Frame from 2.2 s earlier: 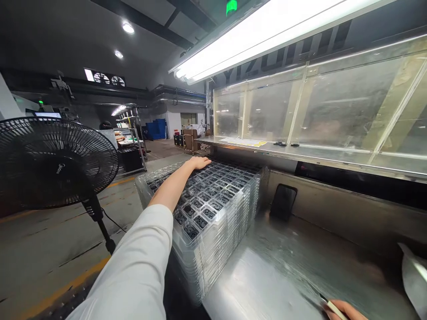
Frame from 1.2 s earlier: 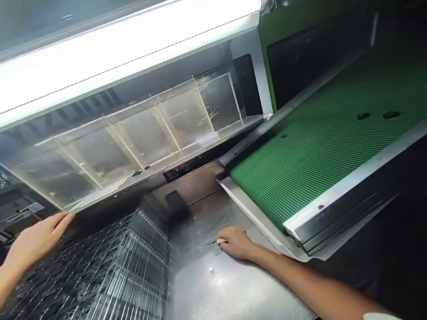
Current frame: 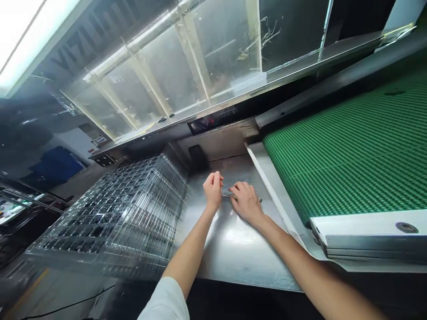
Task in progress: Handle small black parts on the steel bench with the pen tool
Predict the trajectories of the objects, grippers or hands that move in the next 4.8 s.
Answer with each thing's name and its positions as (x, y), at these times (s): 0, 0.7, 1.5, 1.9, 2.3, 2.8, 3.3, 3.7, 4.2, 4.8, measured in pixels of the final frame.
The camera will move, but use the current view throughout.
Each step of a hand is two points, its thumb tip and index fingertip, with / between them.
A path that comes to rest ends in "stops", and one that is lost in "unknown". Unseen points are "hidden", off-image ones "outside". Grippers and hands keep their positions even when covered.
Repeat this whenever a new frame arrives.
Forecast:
left hand: (218, 170)/(223, 181) (217, 181)/(221, 195) (219, 182)/(224, 195) (222, 183)/(225, 195) (220, 183)/(224, 194) (221, 185)/(225, 195) (213, 182)/(217, 188) (215, 185)/(217, 184) stops

